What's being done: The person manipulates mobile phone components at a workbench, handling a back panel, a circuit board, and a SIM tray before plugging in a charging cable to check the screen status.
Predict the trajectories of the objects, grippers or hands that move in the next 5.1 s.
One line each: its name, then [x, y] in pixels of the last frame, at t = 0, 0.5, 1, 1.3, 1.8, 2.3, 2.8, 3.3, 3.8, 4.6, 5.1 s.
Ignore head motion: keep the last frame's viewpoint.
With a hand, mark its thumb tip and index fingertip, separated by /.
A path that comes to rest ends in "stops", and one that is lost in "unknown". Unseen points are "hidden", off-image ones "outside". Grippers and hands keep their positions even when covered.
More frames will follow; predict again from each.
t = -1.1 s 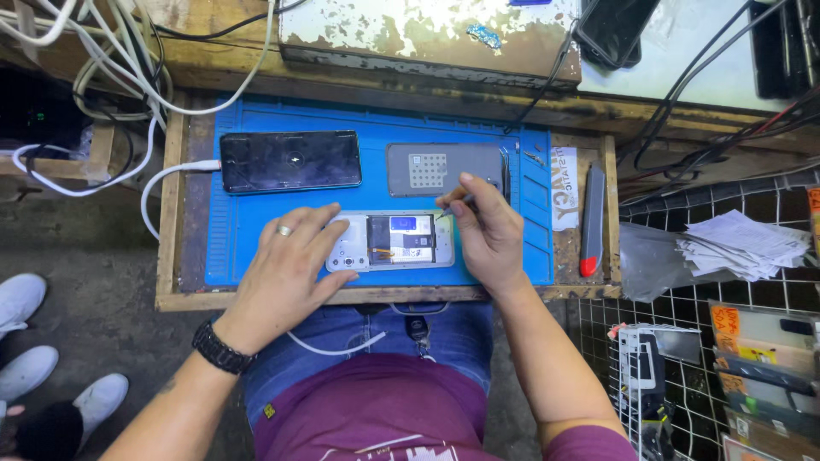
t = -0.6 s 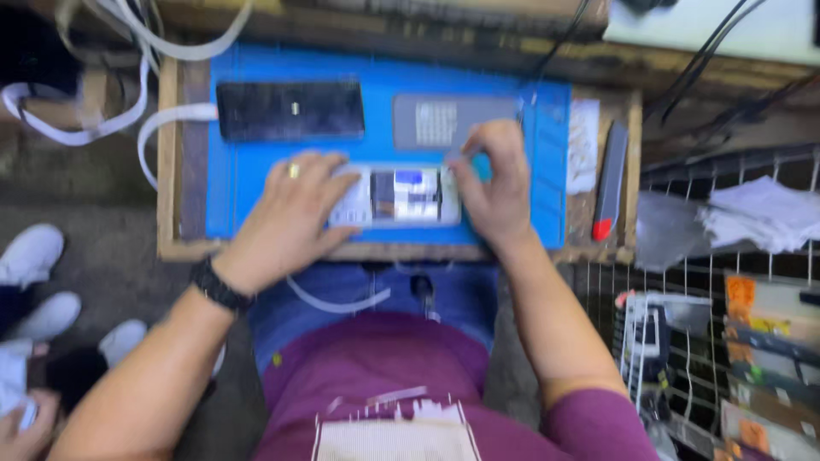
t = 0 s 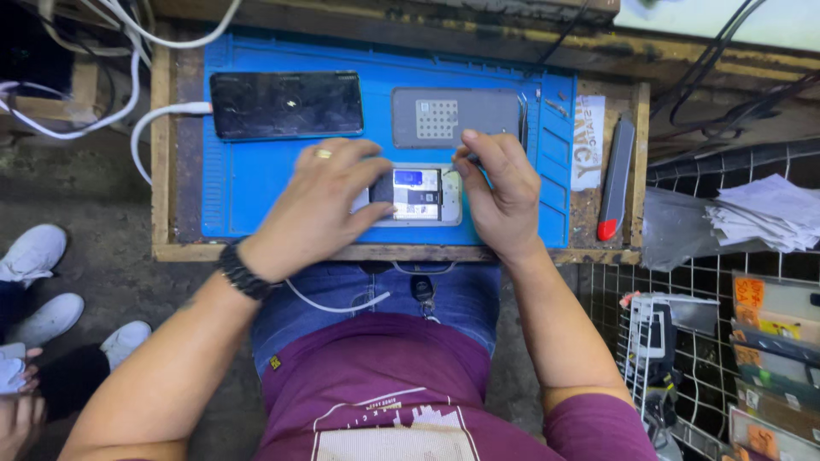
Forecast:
small metal precision screwdriver: [468, 158] [471, 154] [470, 159] [471, 159] [474, 162] [479, 158] [514, 164] [500, 171] [496, 179] [490, 172] [488, 172]
left hand: [389, 212]/[390, 169] [449, 178]/[449, 165] [454, 178]/[450, 169] [455, 179]/[448, 170] [453, 180]/[455, 163] [454, 178]/[442, 171] [442, 125]/[436, 129] [395, 181]/[391, 157] [364, 231]/[360, 166] [360, 233]/[354, 172] [360, 231]/[355, 170]
right hand: [458, 161]/[464, 130] [461, 158]/[473, 127] [470, 158]/[474, 130] [461, 164]/[470, 132] [470, 161]/[479, 133] [479, 164]/[501, 125] [502, 172]/[555, 141] [489, 175]/[533, 144] [485, 182]/[509, 159] [484, 169]/[500, 138] [471, 171]/[486, 144]

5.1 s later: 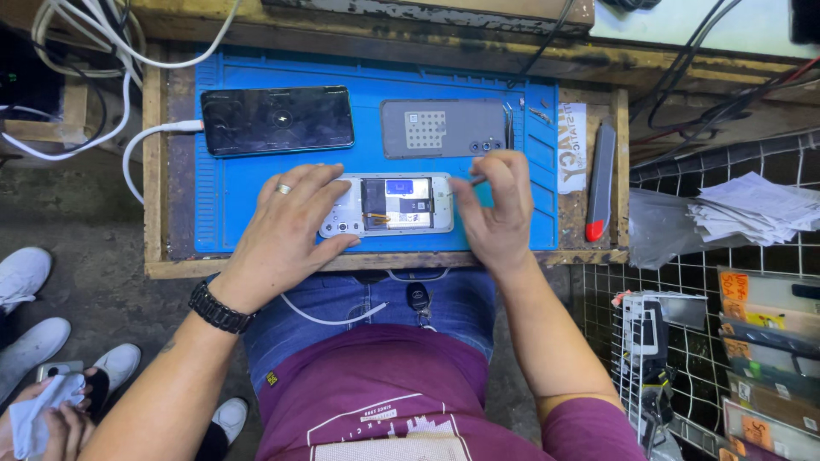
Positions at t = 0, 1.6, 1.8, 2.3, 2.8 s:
right hand: [459, 180]/[472, 154] [470, 184]/[486, 159] [467, 185]/[488, 155] [474, 182]/[479, 156] [472, 191]/[487, 159]

